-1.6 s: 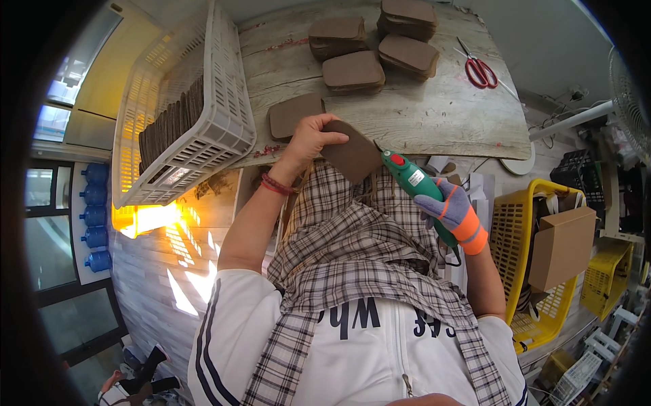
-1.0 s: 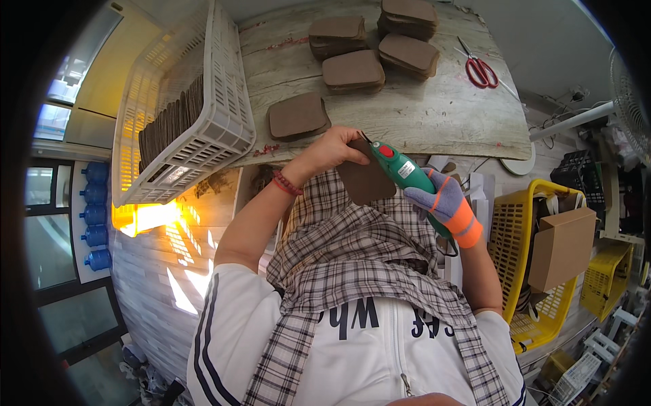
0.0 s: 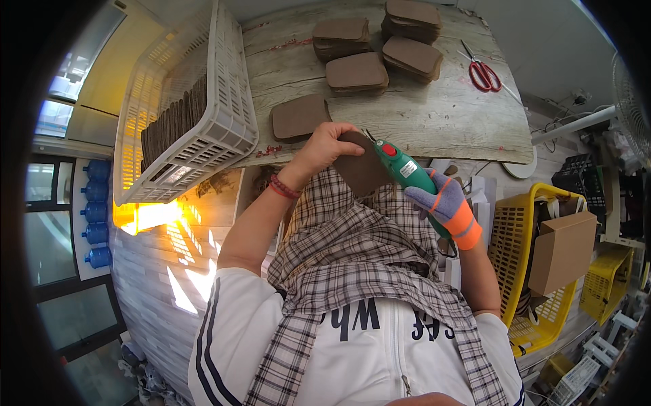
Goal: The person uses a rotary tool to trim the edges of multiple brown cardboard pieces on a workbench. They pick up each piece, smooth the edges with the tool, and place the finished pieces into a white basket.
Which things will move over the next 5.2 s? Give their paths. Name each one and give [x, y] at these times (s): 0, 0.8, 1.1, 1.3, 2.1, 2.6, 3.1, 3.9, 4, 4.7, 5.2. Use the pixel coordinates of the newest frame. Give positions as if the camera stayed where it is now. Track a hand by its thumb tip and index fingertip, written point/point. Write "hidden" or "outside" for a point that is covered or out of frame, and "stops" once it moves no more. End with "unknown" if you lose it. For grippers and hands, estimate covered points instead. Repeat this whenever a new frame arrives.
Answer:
green electric trimming tool: [411, 175] [425, 176] [423, 175] [424, 174] [427, 172] [438, 160] [443, 154] [426, 167] [425, 171] [407, 198] [412, 201]
brown cardboard piece: [362, 165] [300, 115] stops
brown cardboard piece: [356, 71] [356, 71] [356, 71] [360, 70] [364, 69] [376, 64] [385, 86] [326, 110] [323, 114] [334, 180] [343, 184]
left hand: [360, 149]/[362, 140] [283, 105]/[278, 90] [338, 82]/[334, 57] [344, 86]/[338, 58] [349, 75]/[340, 58] [376, 84]/[369, 71] [392, 106]/[389, 90] [341, 127]/[343, 108] [337, 130]/[340, 110] [332, 181]/[341, 160] [334, 184]/[344, 164]
right hand: [407, 192]/[411, 181] [421, 190]/[424, 181] [418, 188]/[422, 181] unknown

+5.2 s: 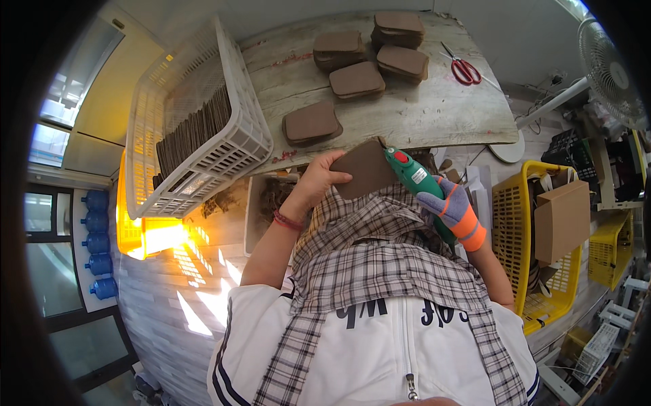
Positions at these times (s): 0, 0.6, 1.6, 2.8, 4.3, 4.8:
green electric trimming tool: [421, 181] [421, 184] [421, 192] [407, 182] [421, 166] [434, 166]
brown cardboard piece: [364, 168] [350, 170] [347, 166] [361, 182] [359, 137] [326, 107]
left hand: [350, 177]/[357, 158] [342, 174]/[346, 159] [335, 155]/[336, 146] [354, 171]/[366, 140] [337, 142]/[333, 133] [311, 98]/[305, 78]
right hand: [417, 196]/[419, 186] [419, 199]/[421, 188] [421, 208]/[422, 196] [406, 201]/[408, 185] [417, 179]/[421, 171] [429, 177]/[432, 174]

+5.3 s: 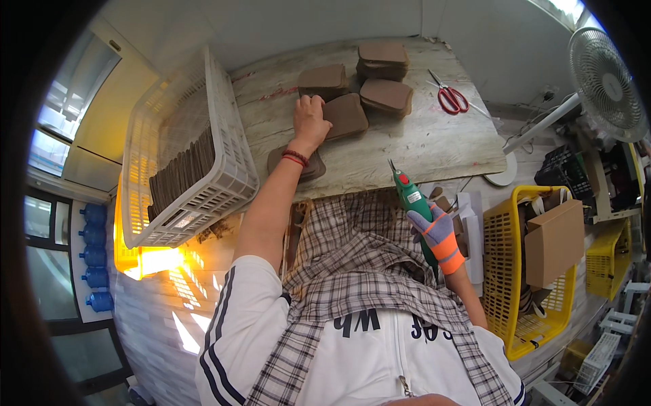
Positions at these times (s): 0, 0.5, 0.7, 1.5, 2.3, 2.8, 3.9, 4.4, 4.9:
green electric trimming tool: [415, 202] [413, 189] [415, 188] [427, 179] [432, 198] [421, 201] [411, 216] [399, 210] [412, 207]
brown cardboard piece: [344, 115] [340, 116] [351, 117] [383, 150] [365, 162] [369, 190] [357, 205] [359, 226] [293, 174]
left hand: [329, 120]/[321, 103] [337, 125]/[330, 115] [351, 127]/[344, 116] [382, 158]/[378, 143] [357, 166]/[357, 147] [359, 188]/[364, 168] [355, 183]/[355, 174] [359, 198]/[364, 183] [307, 131]/[300, 109]
right hand: [410, 213]/[414, 208] [407, 203]/[411, 197] [408, 200]/[411, 196] [419, 190]/[422, 188] [429, 214]/[430, 205] [416, 217]/[419, 206] [410, 231]/[412, 222] [399, 225]/[399, 214] [409, 220]/[412, 215]

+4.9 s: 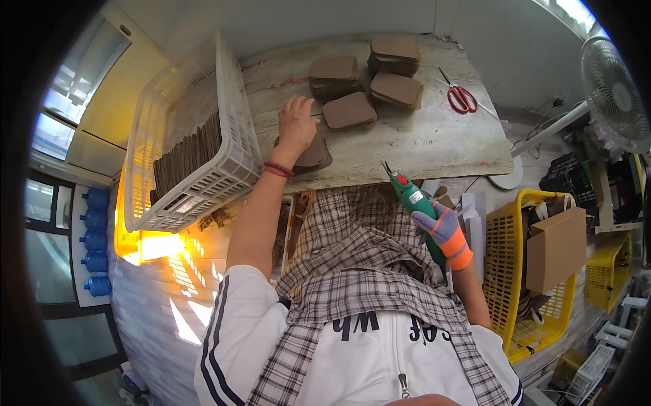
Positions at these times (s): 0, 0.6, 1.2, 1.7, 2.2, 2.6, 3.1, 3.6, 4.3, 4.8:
green electric trimming tool: [417, 202] [417, 204] [425, 185] [430, 182] [439, 176] [438, 194] [423, 196] [421, 204] [411, 209] [410, 193]
brown cardboard piece: [349, 110] [356, 111] [367, 117] [389, 125] [401, 148] [380, 154] [375, 180] [356, 180] [363, 195] [349, 190]
left hand: [314, 122]/[309, 100] [340, 115]/[334, 103] [364, 122]/[354, 111] [386, 133]/[380, 120] [399, 155]/[397, 139] [370, 160]/[372, 140] [365, 181]/[371, 162] [347, 165]/[343, 155] [362, 178]/[361, 171] [348, 172]/[348, 160]
right hand: [414, 215]/[417, 210] [413, 215]/[416, 212] [418, 196]/[422, 193] [422, 192]/[424, 188] [432, 186]/[434, 184] [433, 209]/[436, 199] [417, 213]/[422, 202] [418, 219]/[420, 212] [408, 223]/[412, 215] [406, 209]/[409, 201]

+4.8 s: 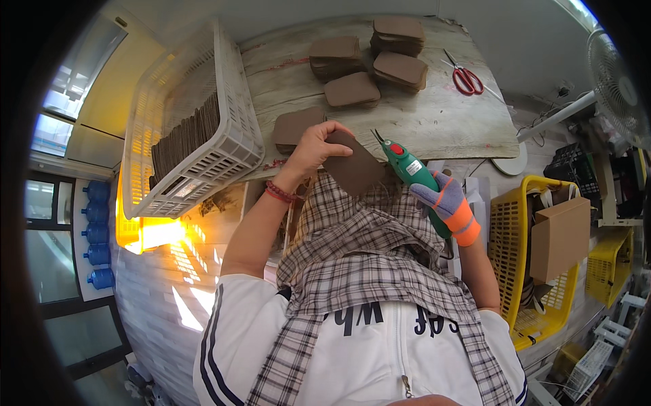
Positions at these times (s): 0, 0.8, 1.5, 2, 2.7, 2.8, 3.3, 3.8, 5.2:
green electric trimming tool: [416, 173] [422, 185] [435, 184] [434, 176] [436, 171] [438, 170] [447, 169] [436, 192] [415, 197]
brown cardboard piece: [354, 163] [308, 130] stops
brown cardboard piece: [351, 88] [355, 89] [387, 112] [367, 103] [389, 116] [393, 122] [398, 139] [378, 150] [362, 179]
stack of brown cardboard pieces: [352, 93] [355, 94] [392, 117] stops
left hand: [351, 151]/[351, 138] [340, 95]/[335, 81] [374, 122]/[372, 106] [372, 116]/[364, 106] [392, 130]/[386, 115] [396, 135]/[393, 120] [394, 152]/[393, 134] [363, 158]/[372, 141] [364, 168]/[362, 160]
right hand: [411, 189]/[414, 181] [417, 197]/[421, 190] [428, 195]/[431, 193] [427, 187]/[430, 186] [429, 181]/[432, 180] [430, 179]/[433, 179] [439, 179]/[441, 178] [431, 206]/[437, 194] [412, 212]/[415, 203]

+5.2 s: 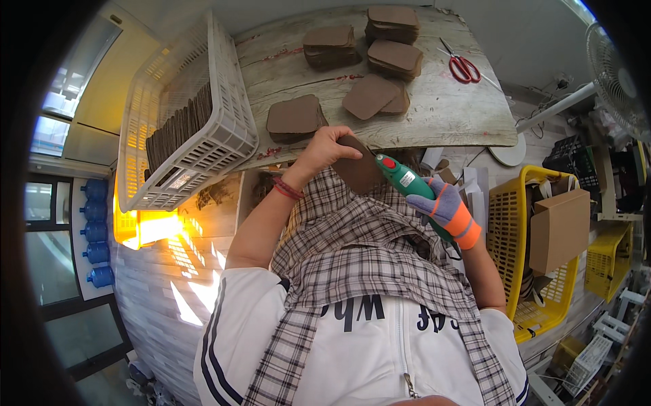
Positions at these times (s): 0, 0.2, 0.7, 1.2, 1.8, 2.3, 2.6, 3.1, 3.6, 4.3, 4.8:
green electric trimming tool: [412, 184] [410, 182] [419, 172] [430, 174] [431, 170] [428, 161] [433, 156] [444, 153] [431, 176] [426, 178] [418, 184]
brown cardboard piece: [357, 165] [362, 173] [304, 121] [291, 113] stops
brown cardboard piece: [370, 95] [370, 95] [370, 95] [370, 95] [367, 91] [374, 91] [388, 105] [395, 123] [375, 141] [356, 147] [361, 158]
left hand: [359, 155]/[357, 147] [364, 160]/[363, 153] [296, 110]/[293, 96] [345, 101]/[336, 79] [369, 101]/[360, 93] [379, 103]/[372, 90] [392, 116]/[388, 102] [394, 137]/[393, 120] [364, 150]/[373, 129] [350, 139]/[347, 130] [359, 150]/[359, 142]
right hand: [408, 199]/[412, 190] [406, 197]/[410, 187] [414, 186]/[417, 178] [426, 186]/[428, 183] [426, 180]/[428, 179] [420, 170]/[424, 168] [426, 165]/[429, 164] [438, 165]/[439, 162] [426, 191]/[431, 179] [423, 194]/[424, 188] [415, 199]/[417, 190]

